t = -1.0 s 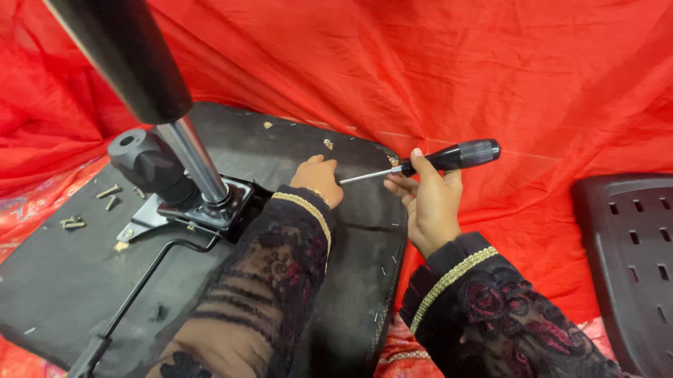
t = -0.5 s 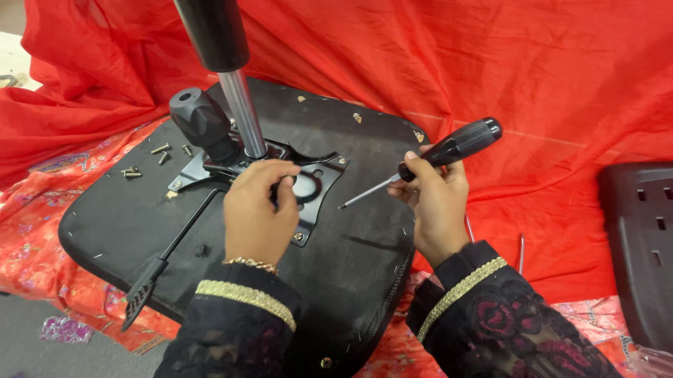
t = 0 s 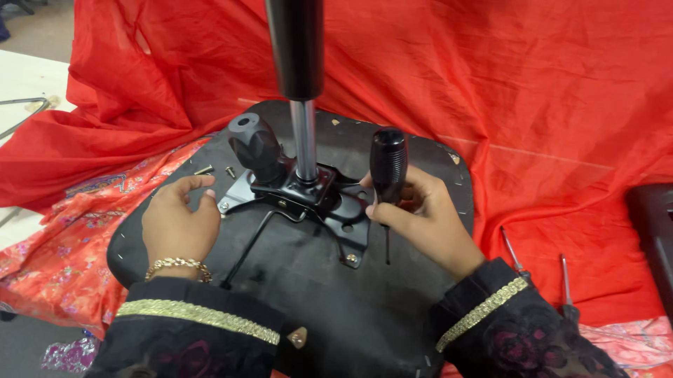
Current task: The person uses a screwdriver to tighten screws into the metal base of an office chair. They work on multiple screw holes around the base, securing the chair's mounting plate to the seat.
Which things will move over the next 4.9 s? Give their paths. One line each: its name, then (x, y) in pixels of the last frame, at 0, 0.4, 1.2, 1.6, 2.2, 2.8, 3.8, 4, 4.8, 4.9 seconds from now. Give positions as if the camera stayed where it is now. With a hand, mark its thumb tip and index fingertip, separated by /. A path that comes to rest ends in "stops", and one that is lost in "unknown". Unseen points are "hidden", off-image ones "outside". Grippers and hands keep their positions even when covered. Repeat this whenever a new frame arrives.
black-handled screwdriver: (388, 181) (284, 168) (234, 163) (215, 154) (200, 90) (258, 27) (363, 63) (367, 66) (357, 67) (357, 67)
silver screw: (204, 170) (204, 170) (199, 162) (197, 138) (253, 133) (280, 119) (347, 107) (348, 109) stops
left hand: (207, 194)/(208, 182) (179, 179)/(176, 165) (194, 166)/(190, 166) (191, 142)/(186, 138) (245, 134)/(246, 131) (274, 120)/(276, 116) (342, 110)/(341, 105) (342, 112)/(342, 108) stops
right hand: (372, 211)/(367, 186) (287, 200)/(279, 172) (233, 190)/(229, 150) (206, 185)/(212, 144) (190, 112)/(203, 75) (246, 46)/(259, 21) (351, 57)/(375, 58) (355, 59)/(385, 61) (343, 64)/(371, 61) (345, 61)/(368, 63)

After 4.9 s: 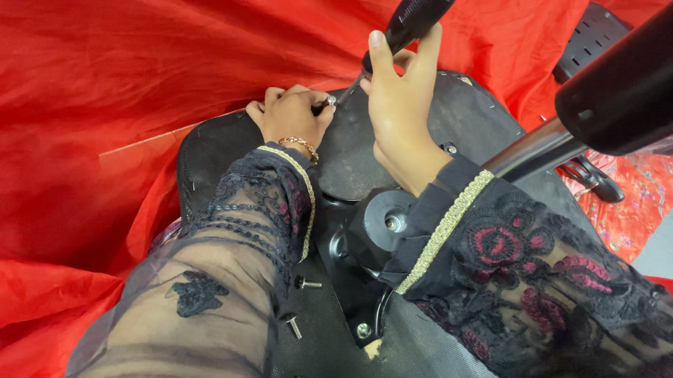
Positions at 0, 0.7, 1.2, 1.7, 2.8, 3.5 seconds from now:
black-handled screwdriver: (393, 38) (402, 30) outside outside outside outside
silver screw: (331, 101) (335, 97) (332, 85) (351, 104) (329, 115) (332, 117)
left hand: (330, 108)/(324, 103) (333, 106)/(326, 101) (322, 97)/(326, 79) outside (380, 10)/outside (385, 2)/outside
right hand: (374, 35)/(400, 23) (387, 23)/outside (358, 11)/outside (368, 3)/outside (365, 28)/(362, 15) (356, 40)/(349, 16)

